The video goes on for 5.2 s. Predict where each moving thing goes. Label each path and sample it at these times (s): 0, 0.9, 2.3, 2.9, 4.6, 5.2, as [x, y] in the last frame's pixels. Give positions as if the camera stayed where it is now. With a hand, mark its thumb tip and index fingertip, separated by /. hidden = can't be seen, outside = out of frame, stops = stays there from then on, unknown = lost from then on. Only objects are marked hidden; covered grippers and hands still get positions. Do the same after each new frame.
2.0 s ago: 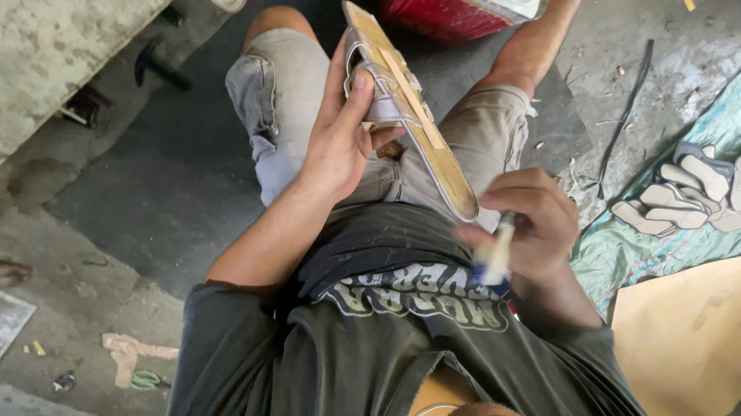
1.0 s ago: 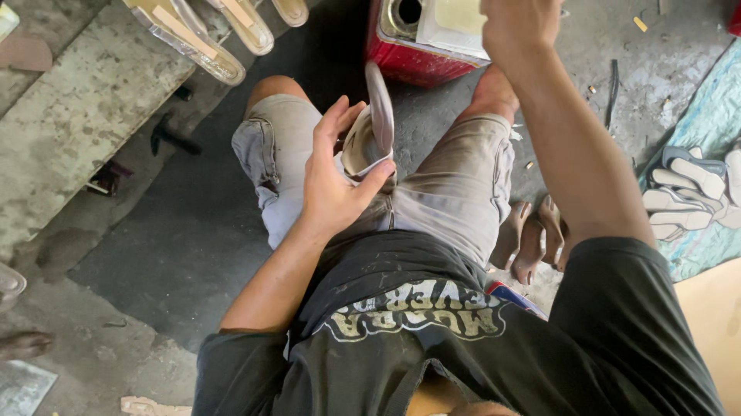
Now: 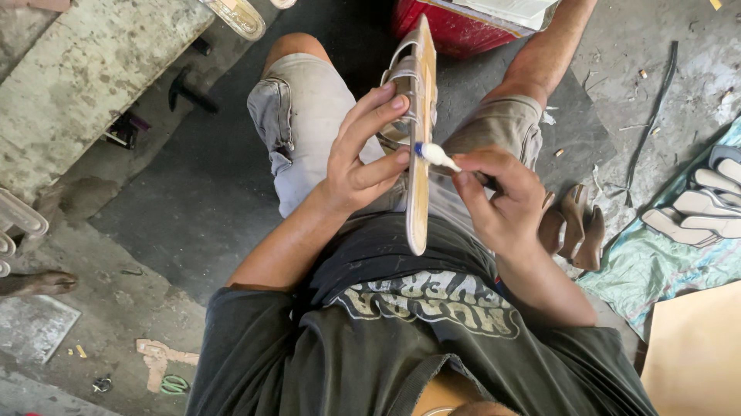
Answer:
white and blue toothbrush: [449, 163] [464, 149] [459, 150] [450, 177] hidden [450, 153]
sandal with three silver straps: [417, 133] [424, 122] [420, 153] [413, 136] [386, 128] [406, 97]
left hand: [420, 155]/[403, 150] [413, 160]/[407, 95] [404, 168]/[416, 90] [395, 158]/[395, 82] [361, 123]/[372, 95] [393, 141]/[384, 69]
right hand: [462, 171]/[464, 161] [477, 162]/[482, 151] [483, 145]/[489, 143] [472, 171]/[474, 166] unknown

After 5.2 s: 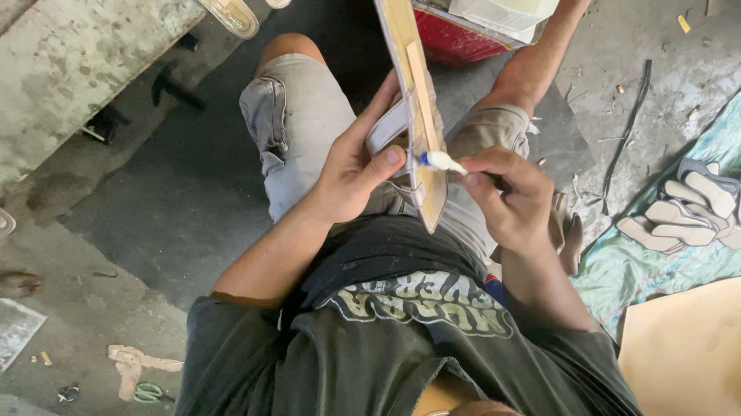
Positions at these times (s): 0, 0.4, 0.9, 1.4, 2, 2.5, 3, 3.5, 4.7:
white and blue toothbrush: [453, 165] [452, 181] [460, 176] [453, 191] [518, 65] [499, 3] [400, 89] [371, 93] [376, 87]
sandal with three silver straps: [415, 110] [421, 119] [423, 123] [420, 126] [387, 146] [353, 118] [129, 36] [136, 8] outside
left hand: [402, 153]/[393, 81] [407, 153]/[401, 87] [409, 155]/[406, 89] [399, 150]/[400, 88] [432, 191]/[382, 86] [354, 197]/[365, 135] [195, 62]/[82, 39] outside/[105, 2] [96, 76]/[46, 99]
right hand: [472, 170]/[473, 160] [470, 177]/[475, 175] [480, 177]/[483, 173] [473, 184]/[476, 182] [504, 113]/[471, 90] [430, 93]/[441, 41] [367, 113]/[380, 105] [344, 127]/[361, 116] [352, 117]/[363, 109]

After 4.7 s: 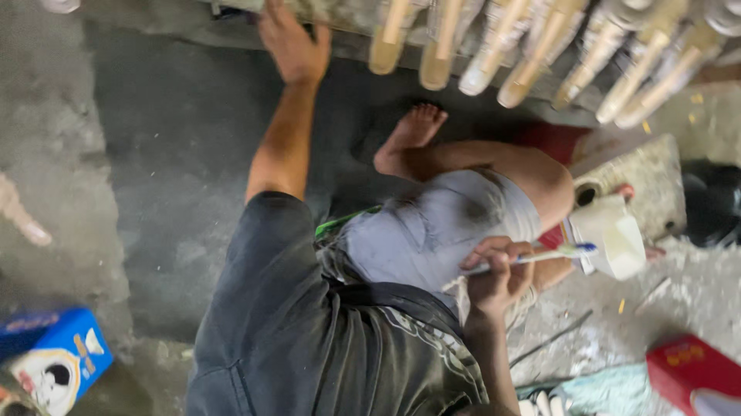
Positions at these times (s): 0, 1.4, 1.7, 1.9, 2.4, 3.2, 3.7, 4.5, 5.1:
white and blue toothbrush: [535, 258] [574, 316] [566, 345] [567, 331] [564, 328] [559, 323] [573, 330] [576, 340] [578, 351]
sandal with wide pale strap: hidden [580, 231] [529, 255] [547, 280] [538, 287] [594, 293] [597, 289] [610, 341] [607, 355]
left hand: [319, 12]/outside [455, 254]/[471, 209] [524, 216]/[533, 169] [557, 245]/[569, 250] [523, 316]/[547, 250] [546, 322]/[593, 325] [547, 319]/[589, 328] [552, 361]/[630, 345] [553, 384]/[634, 341]
right hand: [500, 254]/[506, 254] [515, 281]/[536, 298] [514, 323]/[533, 336] [537, 324]/[542, 326] [615, 257]/[615, 248] [558, 343]/[568, 335] [570, 349]/[584, 348] [577, 352]/[587, 353] [584, 358]/[593, 361]

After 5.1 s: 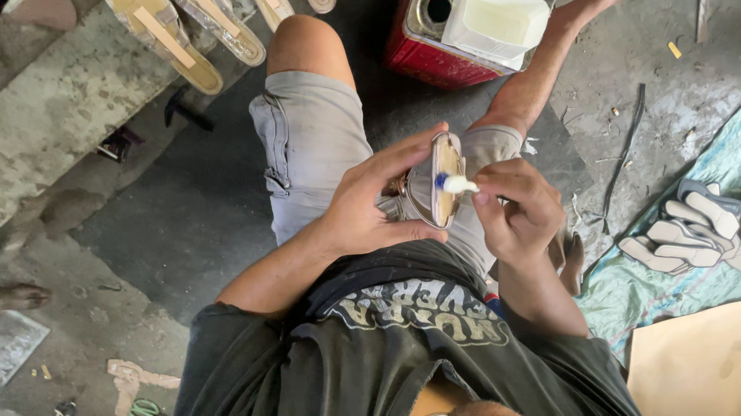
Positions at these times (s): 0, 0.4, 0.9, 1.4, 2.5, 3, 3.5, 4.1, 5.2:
white and blue toothbrush: [465, 185] [465, 196] [470, 200] [570, 209] [439, 185] [449, 201] [452, 145] [457, 206] [503, 246]
sandal with wide pale strap: [443, 179] [446, 179] [448, 203] [430, 188] [418, 176] [416, 175] [429, 201] [403, 158] [404, 141]
left hand: [438, 242]/[429, 150] [437, 242]/[426, 131] [433, 252]/[434, 135] [391, 165]/[411, 108] [398, 180]/[388, 108] [401, 187]/[386, 108] [409, 215]/[407, 130] [393, 168]/[358, 96] [386, 143]/[352, 86]
right hand: [478, 186]/[485, 181] [480, 192]/[489, 188] [486, 191]/[492, 185] [554, 203]/[544, 189] [464, 182]/[464, 174] [470, 191]/[471, 185] [475, 153]/[474, 144] [477, 201]/[479, 195] [484, 247]/[497, 223]

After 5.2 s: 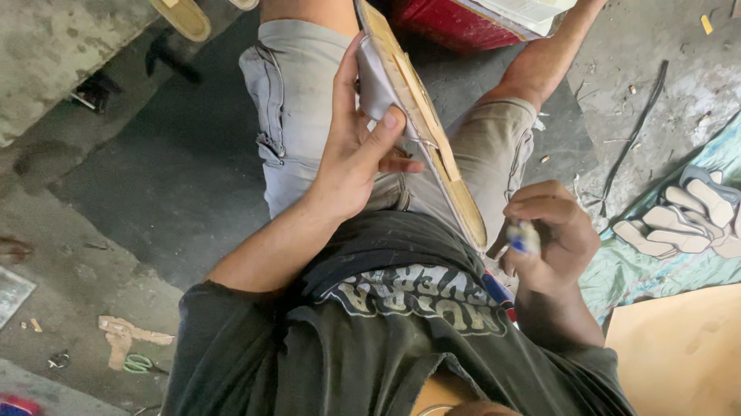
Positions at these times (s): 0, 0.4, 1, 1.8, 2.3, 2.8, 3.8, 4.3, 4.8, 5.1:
white and blue toothbrush: [521, 235] [627, 185] [543, 179] [452, 173] [454, 181] [462, 188] [509, 73] [489, 129] [481, 148] [467, 157]
sandal with wide pale strap: [415, 116] [486, 112] [417, 133] [424, 135] [424, 125] [432, 126] [445, 153] [442, 157] [443, 151] [441, 129]
left hand: [395, 118]/[355, 47] [447, 162]/[439, 79] [427, 185]/[400, 96] [430, 153]/[404, 141] [426, 133]/[412, 124] [440, 146]/[427, 102] [422, 172]/[445, 108] [426, 164]/[448, 94] [426, 158]/[449, 87] [419, 137]/[426, 65]
right hand: [499, 235]/[515, 210] [549, 155]/[569, 160] outside [473, 180]/[469, 166] [470, 190]/[471, 180] [479, 187]/[482, 181] [522, 96]/[532, 86] [508, 132]/[519, 127] [500, 144]/[510, 139] [481, 155]/[489, 151]

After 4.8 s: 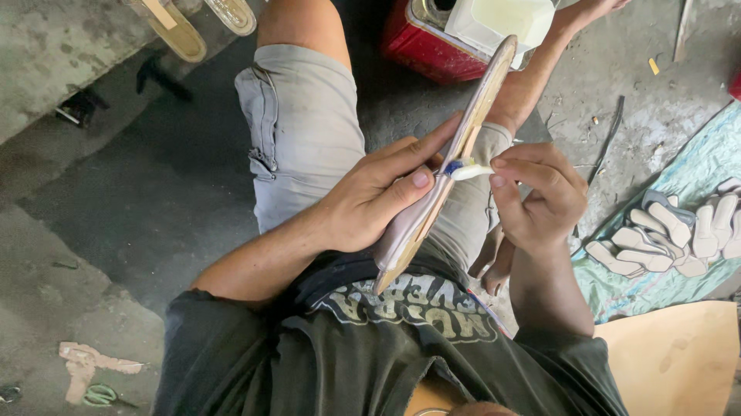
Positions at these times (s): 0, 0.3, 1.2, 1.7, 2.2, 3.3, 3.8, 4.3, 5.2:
white and blue toothbrush: [478, 171] [465, 178] [451, 191] [576, 84] [582, 65] [469, 88] [450, 92] [499, 90] [447, 120]
sandal with wide pale strap: [446, 171] [446, 151] [419, 142] [413, 134] [452, 124] hidden [136, 51] [143, 29] [143, 29]
left hand: [430, 176]/[453, 114] [426, 157]/[434, 93] [392, 120]/[414, 77] [376, 141]/[400, 99] [422, 247]/[430, 166] unknown
right hand: [496, 168]/[505, 164] [478, 177]/[486, 174] [476, 184]/[483, 187] [521, 111]/[511, 112] [524, 119]/[522, 91] [451, 88]/[429, 92] [433, 89]/[425, 94] [475, 83]/[472, 91] [412, 134]/[418, 133]

